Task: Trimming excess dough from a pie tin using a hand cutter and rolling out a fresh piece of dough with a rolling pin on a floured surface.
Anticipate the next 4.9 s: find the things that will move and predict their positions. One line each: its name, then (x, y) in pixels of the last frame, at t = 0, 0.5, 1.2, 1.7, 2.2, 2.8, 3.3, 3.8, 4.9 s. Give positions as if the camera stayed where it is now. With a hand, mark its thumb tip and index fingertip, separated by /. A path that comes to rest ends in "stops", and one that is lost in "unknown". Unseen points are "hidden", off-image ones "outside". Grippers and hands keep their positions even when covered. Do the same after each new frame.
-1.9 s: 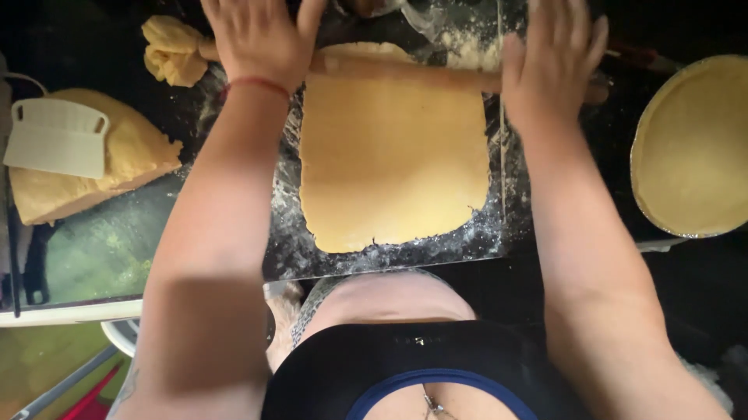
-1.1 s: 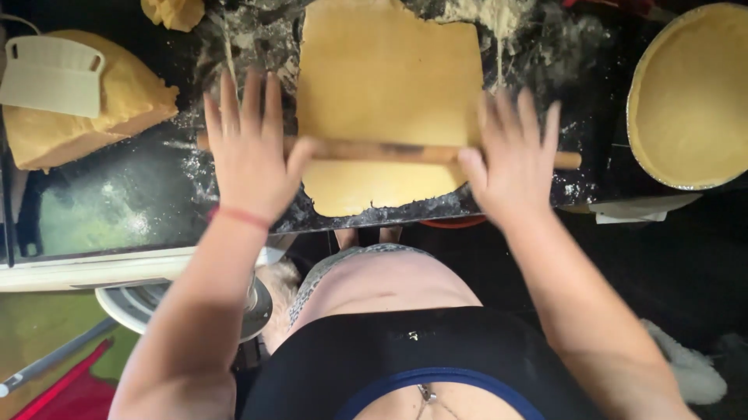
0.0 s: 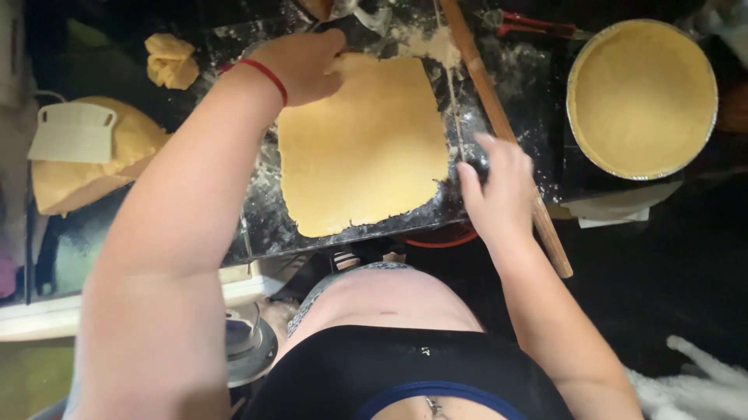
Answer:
wooden rolling pin: (500, 123) (500, 123) (500, 123) (488, 108) (422, 141) (329, 180) (340, 180) (350, 125) (348, 130)
rolled sheet of yellow dough: (362, 142) (348, 121) (334, 139) (332, 128) stops
left hand: (337, 75)/(332, 71) (275, 119)/(314, 104) (254, 167)/(249, 140) (326, 181)/(311, 130) (198, 166)/(186, 117) (214, 159)/(193, 125) (229, 181)/(209, 147) unknown
right hand: (466, 165)/(480, 135) (430, 88)/(427, 50) (326, 58)/(301, 44) (493, 169)/(521, 136) (487, 206)/(501, 212) (399, 163)/(411, 124) (413, 183)/(432, 160) (405, 72)/(434, 56) (425, 130)/(429, 110)

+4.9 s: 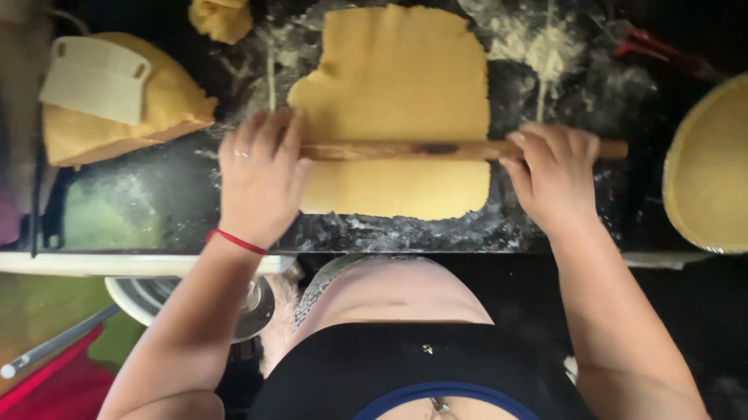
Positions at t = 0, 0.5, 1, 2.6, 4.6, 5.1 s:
wooden rolling pin: (427, 150) (425, 92) (425, 113) (440, 198) (384, 144) (310, 77)
left hand: (311, 153)/(305, 113) (327, 115)/(318, 66) (340, 75)/(318, 21) (443, 131)/(443, 77) (352, 113)/(309, 52) (314, 62)/(303, 26)
right hand: (505, 159)/(515, 136) (519, 119)/(516, 85) unknown

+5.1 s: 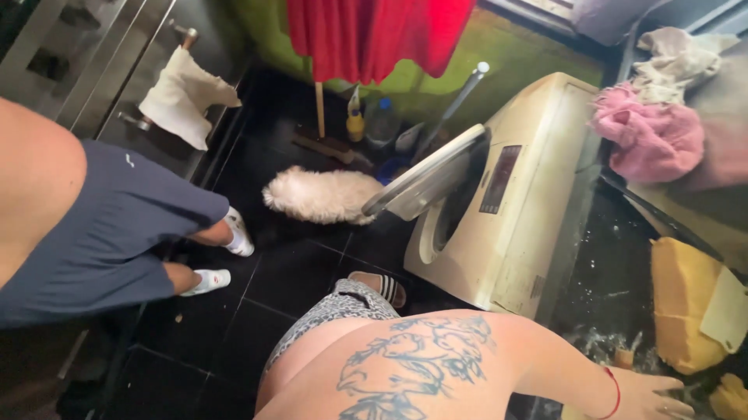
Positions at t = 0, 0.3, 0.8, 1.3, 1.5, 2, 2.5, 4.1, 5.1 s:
wooden rolling pin: (622, 408) (628, 414) outside outside outside outside outside outside outside

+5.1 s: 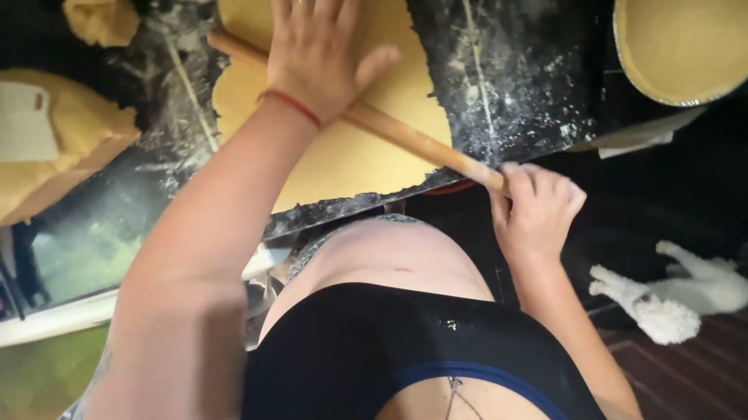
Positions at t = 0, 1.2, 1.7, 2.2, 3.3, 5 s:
wooden rolling pin: (386, 126) (330, 137) (360, 161) (337, 38) (544, 23) (548, 101)
rolled sheet of yellow dough: (330, 91) (330, 91) (330, 91) (330, 91) (330, 91) (358, 79)
left hand: (393, 63)/outside (186, 108)/(131, 73) (259, 181)/(219, 141) outside (334, 47)/(317, 3) (191, 182)/(187, 141)
right hand: (499, 182)/(512, 172) (414, 25)/outside (468, 137)/(476, 111) outside (555, 143)/(580, 121) outside

